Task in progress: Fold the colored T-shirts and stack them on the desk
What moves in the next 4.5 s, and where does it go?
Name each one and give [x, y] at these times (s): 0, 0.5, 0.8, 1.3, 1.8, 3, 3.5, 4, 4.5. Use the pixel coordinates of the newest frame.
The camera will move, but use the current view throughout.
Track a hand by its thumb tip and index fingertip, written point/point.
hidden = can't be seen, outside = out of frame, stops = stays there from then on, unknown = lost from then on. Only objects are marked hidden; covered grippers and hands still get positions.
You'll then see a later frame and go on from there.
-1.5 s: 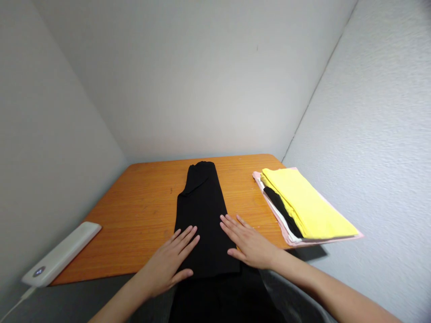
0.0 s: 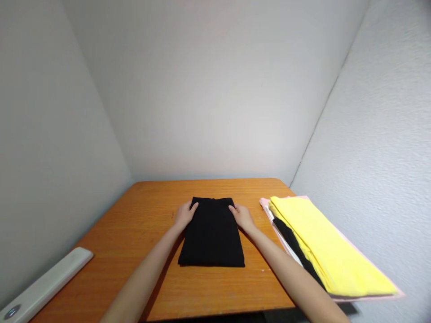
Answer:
black T-shirt with white logo: [213, 232] [213, 235] [213, 235] [214, 242] [218, 263] [323, 250] [339, 246] [337, 238] [334, 236]
left hand: [198, 202]/[197, 206] [212, 223]/[210, 210] [212, 224]/[209, 211] [213, 228]/[208, 215] [216, 249]/[209, 231] [294, 201]/[279, 194] [316, 211]/[308, 197] [323, 232]/[310, 215] [310, 230]/[307, 214]
right hand: [230, 205]/[231, 214] [211, 220]/[217, 203] [212, 220]/[217, 205] unknown

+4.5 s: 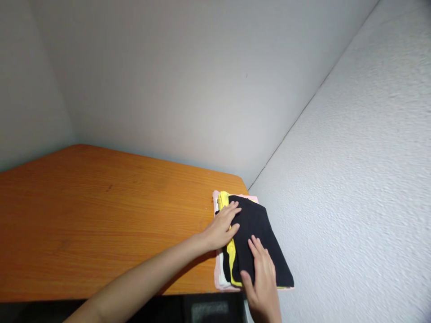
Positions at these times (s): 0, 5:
black T-shirt with white logo: [256, 235] [70, 169]
left hand: [239, 227]/[243, 211] [106, 179]/[113, 178]

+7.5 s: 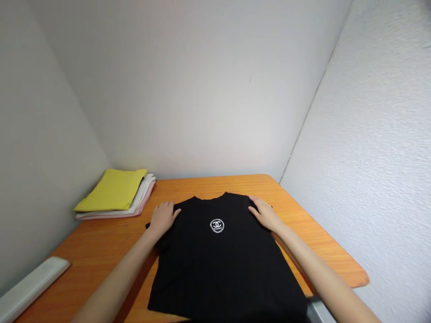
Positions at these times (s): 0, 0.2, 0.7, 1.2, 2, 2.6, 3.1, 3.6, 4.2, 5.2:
black T-shirt with white logo: [221, 256] [220, 257] [219, 271] [239, 237] [220, 240] [218, 238] [215, 233] [215, 230] [220, 247] [220, 242]
left hand: [178, 208]/[174, 207] [178, 213]/[177, 211] [139, 201]/[139, 200] [121, 143]/[117, 136] [202, 204]/[196, 196] [199, 201]/[194, 193] [201, 189]/[198, 185] [202, 190]/[197, 184] [201, 230]/[194, 216] unknown
right hand: [250, 208]/[248, 199] [245, 202]/[247, 196] [300, 195]/[303, 199] [333, 137]/[327, 129] [228, 202]/[232, 193] [227, 198]/[231, 190] [223, 199]/[228, 189] [222, 199]/[227, 189] [240, 225]/[241, 207] [248, 184]/[249, 185]

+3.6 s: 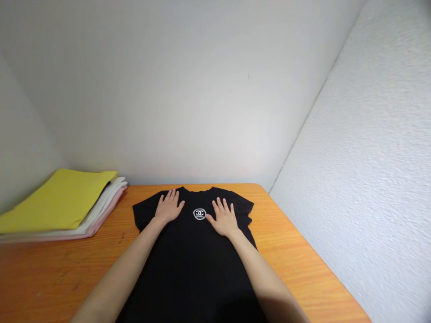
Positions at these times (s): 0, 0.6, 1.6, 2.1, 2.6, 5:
black T-shirt with white logo: [195, 254] [198, 285] [201, 267] [203, 265] [199, 266] [164, 279]
left hand: [184, 202]/[179, 193] [176, 262]/[169, 239] unknown
right hand: [207, 215]/[214, 201] [226, 254]/[228, 228] [238, 196]/[239, 196] [239, 199]/[245, 203] [223, 182]/[226, 186] [163, 210]/[167, 200]

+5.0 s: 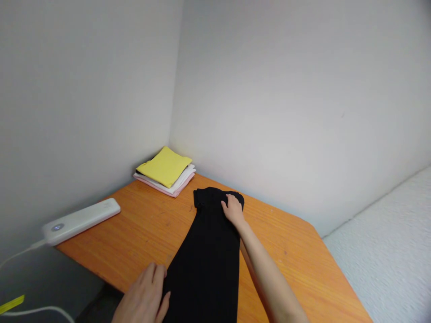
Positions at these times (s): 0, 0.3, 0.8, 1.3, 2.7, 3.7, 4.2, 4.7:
black T-shirt with white logo: [210, 254] [217, 247] [215, 240] [215, 242] [214, 235] [213, 238] [219, 234] [221, 235]
right hand: [222, 202]/[224, 195] [221, 205]/[229, 196] [220, 206]/[228, 197] [209, 211]/[218, 199] [209, 211]/[219, 197] [206, 216]/[215, 206] [186, 259]/[184, 239] [197, 280]/[193, 250]

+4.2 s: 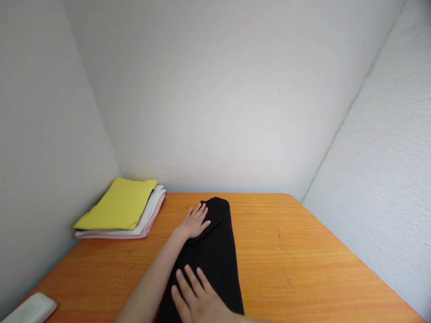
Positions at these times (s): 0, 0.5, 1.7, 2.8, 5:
black T-shirt with white logo: [210, 257] [211, 260] [211, 299] [218, 311] hidden
left hand: [210, 222]/[208, 210] [210, 221]/[209, 209] [215, 229]/[217, 217] [240, 250]/[239, 232] unknown
right hand: [177, 318]/[167, 292] outside/[175, 315] [218, 247]/[218, 222] outside unknown

